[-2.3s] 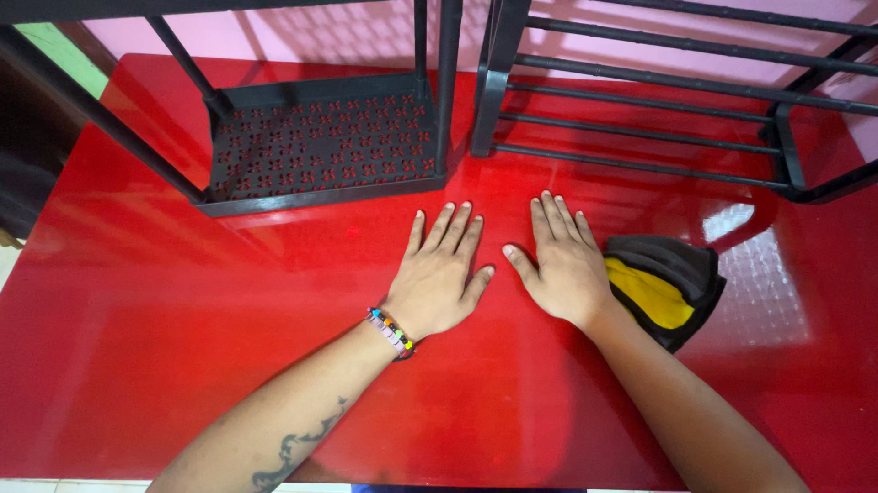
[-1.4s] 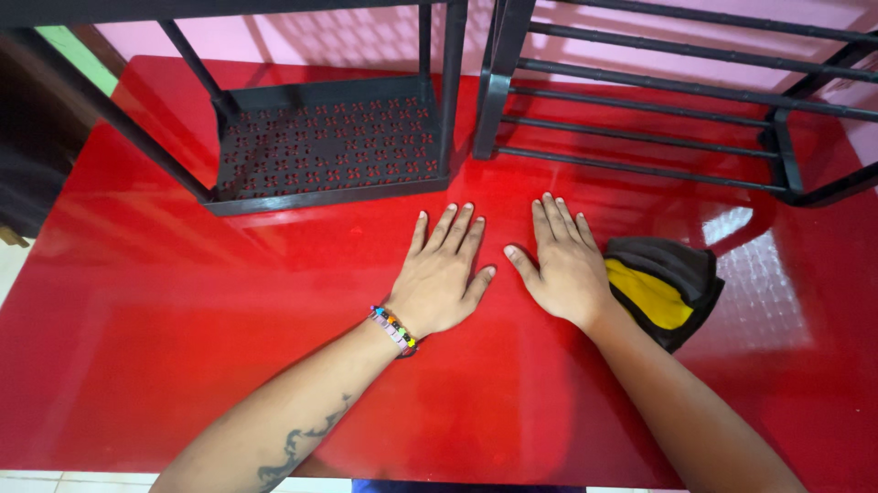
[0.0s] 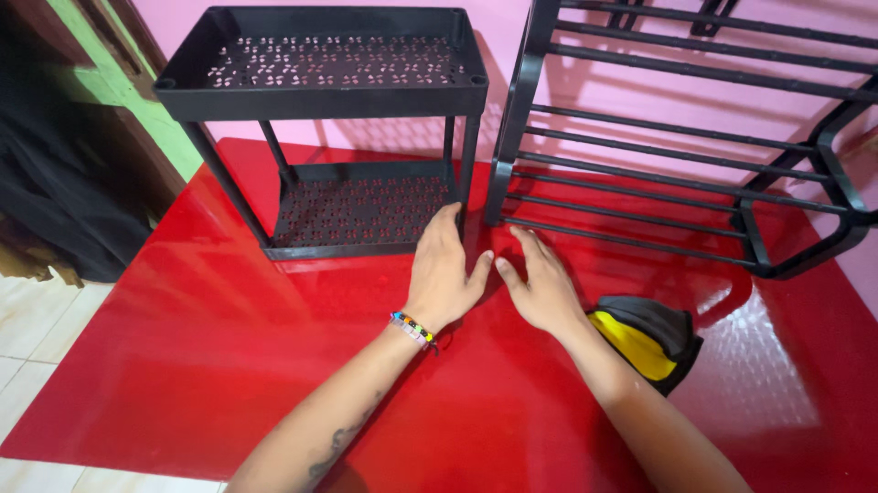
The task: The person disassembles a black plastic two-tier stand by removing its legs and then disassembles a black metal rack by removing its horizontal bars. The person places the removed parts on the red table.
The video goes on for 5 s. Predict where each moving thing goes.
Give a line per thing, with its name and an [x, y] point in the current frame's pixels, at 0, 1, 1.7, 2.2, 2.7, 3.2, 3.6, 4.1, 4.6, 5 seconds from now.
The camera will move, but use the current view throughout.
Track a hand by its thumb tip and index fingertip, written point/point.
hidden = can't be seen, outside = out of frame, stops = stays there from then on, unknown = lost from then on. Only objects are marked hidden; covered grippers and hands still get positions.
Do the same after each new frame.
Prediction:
black perforated plastic tray: [329, 63] [343, 113] [326, 137] [323, 136] [314, 132] [316, 129] stops
black plastic stand base tray: [364, 211] [375, 251] [332, 279] [336, 274] [331, 270] [332, 260] [332, 260] [332, 260] [359, 259] [359, 261]
black plastic tube leg: [469, 162] [480, 226] [485, 241] [485, 252] [481, 247] [480, 237] [486, 236] stops
black plastic tube leg: [228, 185] [235, 221] [215, 260] [212, 259] [205, 261] [202, 247] stops
black plastic tube leg: [274, 148] [299, 185] [281, 219] hidden hidden hidden hidden [275, 205] stops
black plastic tube leg: [449, 142] [464, 203] hidden hidden hidden hidden hidden [452, 203] stops
left hand: [486, 255]/[455, 205] [504, 335]/[456, 268] [479, 231]/[469, 178] [493, 204]/[463, 190] [495, 199]/[466, 184] [497, 187]/[465, 180] [488, 180]/[456, 169] [444, 256]/[432, 234] [460, 320]/[450, 308] [459, 320]/[452, 310]
right hand: [504, 262]/[519, 226] [507, 220]/[494, 197] [494, 208]/[484, 171] [504, 215]/[476, 214] [505, 212]/[475, 227] [503, 211]/[471, 228] [510, 211]/[477, 226] [491, 230]/[465, 243] [465, 247]/[470, 281] [458, 253]/[475, 287]

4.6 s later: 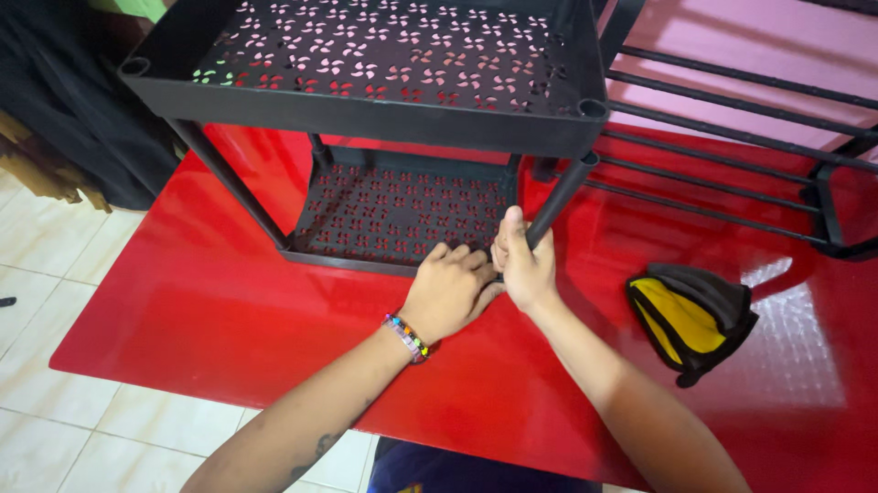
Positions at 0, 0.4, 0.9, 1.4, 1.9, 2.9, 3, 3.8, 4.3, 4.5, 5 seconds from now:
black perforated plastic tray: [377, 55] [377, 55] [377, 55] [377, 55] [377, 55] [405, 53] [405, 59] [395, 47] [421, 40] [383, 38] [358, 46]
black plastic stand base tray: [402, 214] [403, 216] [405, 211] [408, 213] [412, 208] [389, 230] [385, 235] [404, 237] [409, 214] [383, 207] [363, 205]
black plastic tube leg: [549, 212] [548, 208] [556, 205] [552, 206] [557, 198] [569, 222] [570, 224] [566, 196] [573, 185] [546, 162] [522, 102]
black plastic tube leg: [233, 188] [233, 188] [233, 188] [233, 188] [233, 188] [233, 188] [252, 211] [243, 207] [247, 195] [248, 192] [292, 237]
black plastic tube leg: [317, 145] [317, 145] [317, 145] [317, 145] [317, 145] [317, 145] [326, 164] [295, 155] [303, 132] [277, 140] [189, 119]
black plastic tube leg: [514, 163] [514, 163] [514, 163] [514, 163] [514, 163] hidden hidden hidden [511, 144] [478, 132] hidden
left hand: [500, 291]/[490, 277] [500, 291]/[492, 279] [497, 291]/[489, 285] [505, 292]/[493, 282] [507, 289]/[494, 277] [568, 182]/[601, 108] [578, 167]/[602, 98] [473, 138]/[552, 79] [327, 131]/[248, 25] [231, 146]/[122, 32] [248, 189]/[193, 122]
right hand: [517, 212]/[516, 250] [509, 219]/[521, 258] [518, 217]/[513, 261] [511, 222]/[525, 262] [515, 210]/[529, 252] [605, 163]/[579, 130] [608, 163]/[574, 156] [626, 158]/[578, 142] [613, 174]/[564, 164] [578, 151]/[530, 157] [499, 111]/[533, 65]

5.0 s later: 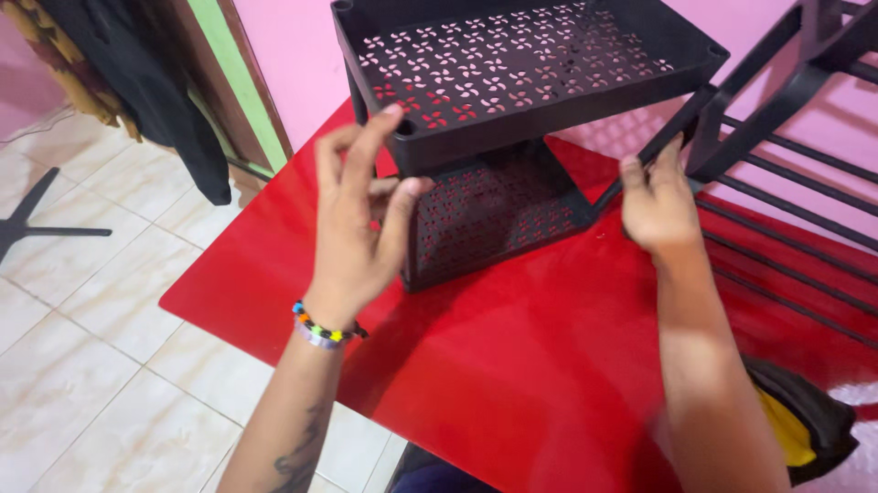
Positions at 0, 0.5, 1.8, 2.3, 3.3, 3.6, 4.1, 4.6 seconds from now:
black perforated plastic tray: [514, 66] [536, 83] [511, 67] [520, 67] [505, 69] [503, 67] [510, 64] [506, 53]
black plastic stand base tray: [491, 212] [492, 242] [522, 296] [544, 291] stops
black plastic tube leg: [409, 226] [496, 233] [552, 253] [567, 252] [559, 262] [562, 263] [562, 253] [587, 233]
black plastic tube leg: [357, 103] [377, 128] [404, 202] [449, 205] stops
left hand: [408, 176]/[392, 109] [475, 207]/[489, 153] [590, 209]/[562, 177] [614, 200]/[585, 177] [645, 172]/[584, 181] [635, 170]/[576, 175] [630, 149]/[568, 167] [629, 144]/[563, 156]
right hand: [628, 152]/[677, 115] [506, 220]/[488, 194] [598, 213]/[550, 220] [621, 203]/[569, 227] [598, 214]/[575, 190] [600, 209]/[558, 220] [590, 204]/[563, 239] [662, 198]/[569, 234]

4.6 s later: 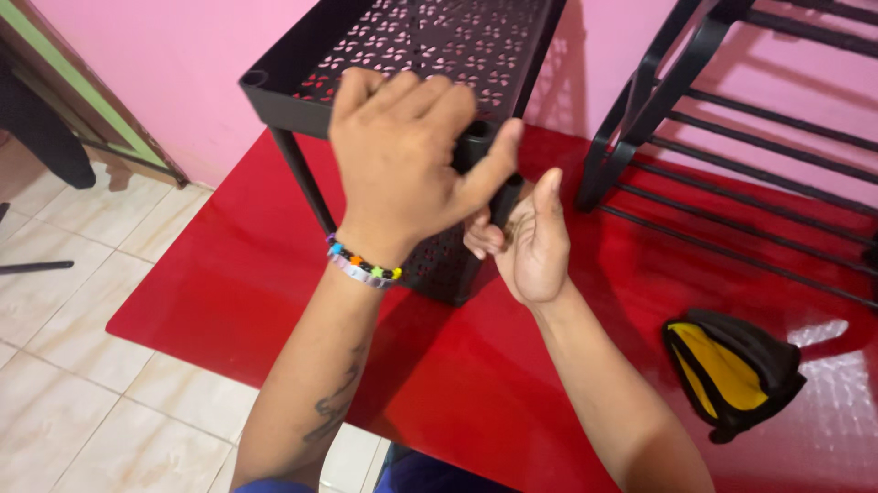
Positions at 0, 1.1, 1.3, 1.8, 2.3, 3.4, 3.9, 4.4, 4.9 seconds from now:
black perforated plastic tray: [418, 44] [460, 60] [472, 58] [473, 56] [473, 60] [471, 52] [491, 34] [478, 50] [467, 48]
black plastic stand base tray: [439, 260] [430, 217] [440, 220] [470, 241] [453, 261] stops
black plastic tube leg: [499, 212] [550, 198] [560, 195] [575, 182] [594, 164] [615, 148] stops
black plastic tube leg: [302, 181] [363, 206] [379, 218] [424, 244] [486, 239] [508, 245] [511, 230] stops
black plastic tube leg: hidden hidden hidden [322, 63] [319, 91] [315, 105] stops
left hand: [511, 121]/[451, 140] [354, 158]/[334, 89] [387, 161]/[365, 107] [473, 187]/[437, 124] [490, 180]/[498, 141] [550, 167]/[486, 167] [551, 140]/[487, 142] [552, 171]/[502, 145] [543, 156]/[501, 140]
right hand: [563, 169]/[487, 216] [596, 144]/[545, 165] [615, 127]/[570, 137] [613, 133]/[639, 152] [508, 193]/[474, 180] [534, 201]/[504, 232] [536, 199]/[506, 238] [569, 185]/[506, 198] [564, 196]/[504, 208]

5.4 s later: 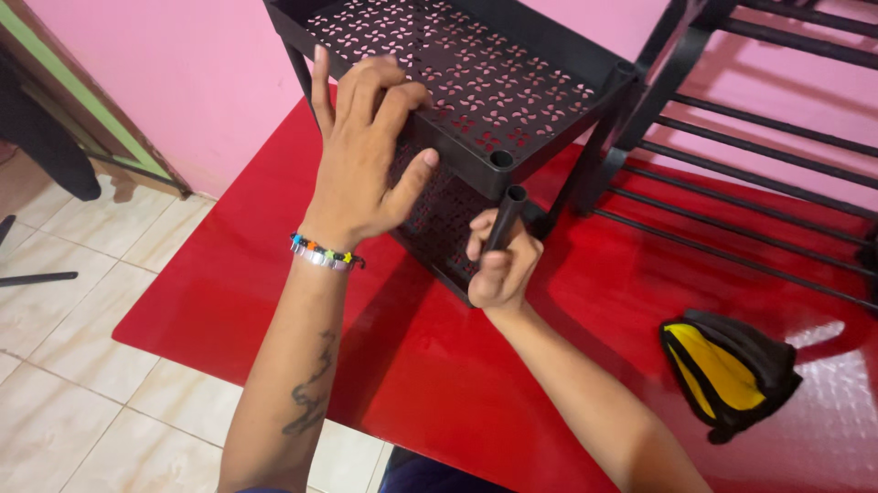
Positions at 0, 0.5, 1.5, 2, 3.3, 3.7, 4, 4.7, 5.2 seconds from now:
black perforated plastic tray: [460, 71] [402, 57] [357, 52] [328, 49] [333, 29] [416, 89] [445, 126] [474, 144] [467, 138]
black plastic stand base tray: [446, 219] [423, 201] [385, 239] [412, 245] [412, 245] [412, 245] [412, 245] [412, 245] [424, 243]
black plastic tube leg: [590, 153] [516, 153] hidden hidden [524, 114] [524, 114] [524, 114] [524, 114] [562, 111]
black plastic tube leg: [499, 233] [540, 178] [523, 141] [547, 226] [547, 226] [547, 226] [547, 226] [547, 226] [595, 247]
black plastic tube leg: [302, 75] [240, 108] [307, 201] [289, 197] [264, 218] [250, 230] [250, 230] [250, 230] [262, 221]
left hand: [444, 154]/[427, 94] [358, 114]/[293, 41] [314, 164]/[326, 152] [313, 165]/[318, 164] [274, 211]/[285, 218] [363, 252]/[331, 232] [387, 175]/[369, 144] [405, 166]/[383, 146] [415, 174]/[398, 164]
right hand: [498, 251]/[479, 229] [503, 189]/[507, 194] [296, 158]/[306, 110] [260, 143]/[325, 147] [353, 111]/[386, 101] [390, 139]/[391, 128] [388, 168]/[381, 157] [398, 187]/[396, 171] [437, 174]/[453, 161]

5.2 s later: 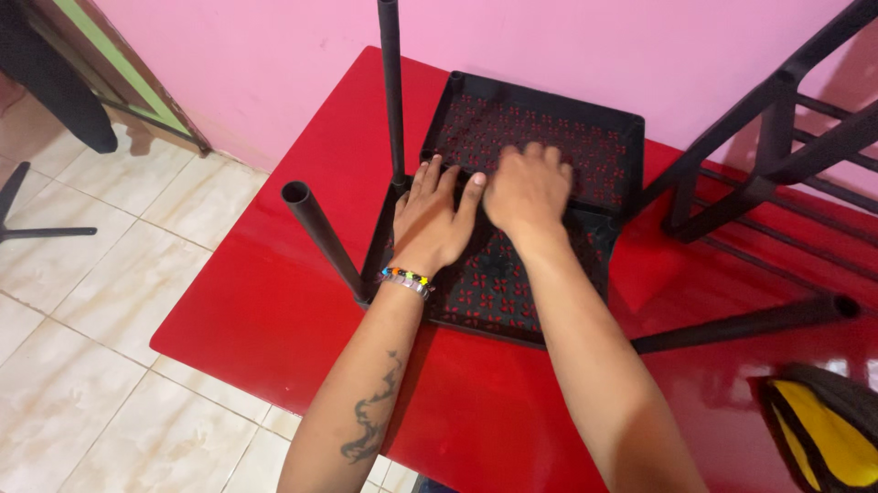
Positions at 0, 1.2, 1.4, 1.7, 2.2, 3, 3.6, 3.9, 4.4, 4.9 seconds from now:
black perforated plastic tray: [538, 144] [520, 130] stops
black plastic stand base tray: [487, 263] [508, 262] [508, 261] [496, 252] [496, 270] [515, 267] [524, 254] [523, 267] [545, 275] [546, 265]
black plastic tube leg: [392, 93] [395, 101] [433, 96] stops
black plastic tube leg: [702, 148] [731, 155] [790, 193] stops
black plastic tube leg: [741, 326] [746, 304] [733, 294] [705, 281] [702, 276] [716, 297] [720, 314] [723, 305] [747, 349] [766, 294]
black plastic tube leg: [329, 244] [467, 285] [477, 315] stops
left hand: [478, 182]/[453, 163] [616, 344]/[629, 293] [628, 364]/[636, 303] [611, 348]/[607, 324] [617, 360]/[598, 344] [620, 366]/[602, 353] [615, 360]/[612, 341] [626, 373]/[611, 360] [717, 395]/[714, 363] [744, 349]/[730, 354]
right hand: [494, 178]/[511, 165] [767, 332]/[825, 336] [759, 333]/[736, 282] [663, 318]/[634, 316] [653, 288]/[650, 328] [654, 303]/[661, 348] [673, 298]/[653, 342] [662, 309]/[664, 349] [674, 323]/[652, 313] [645, 330]/[653, 299]

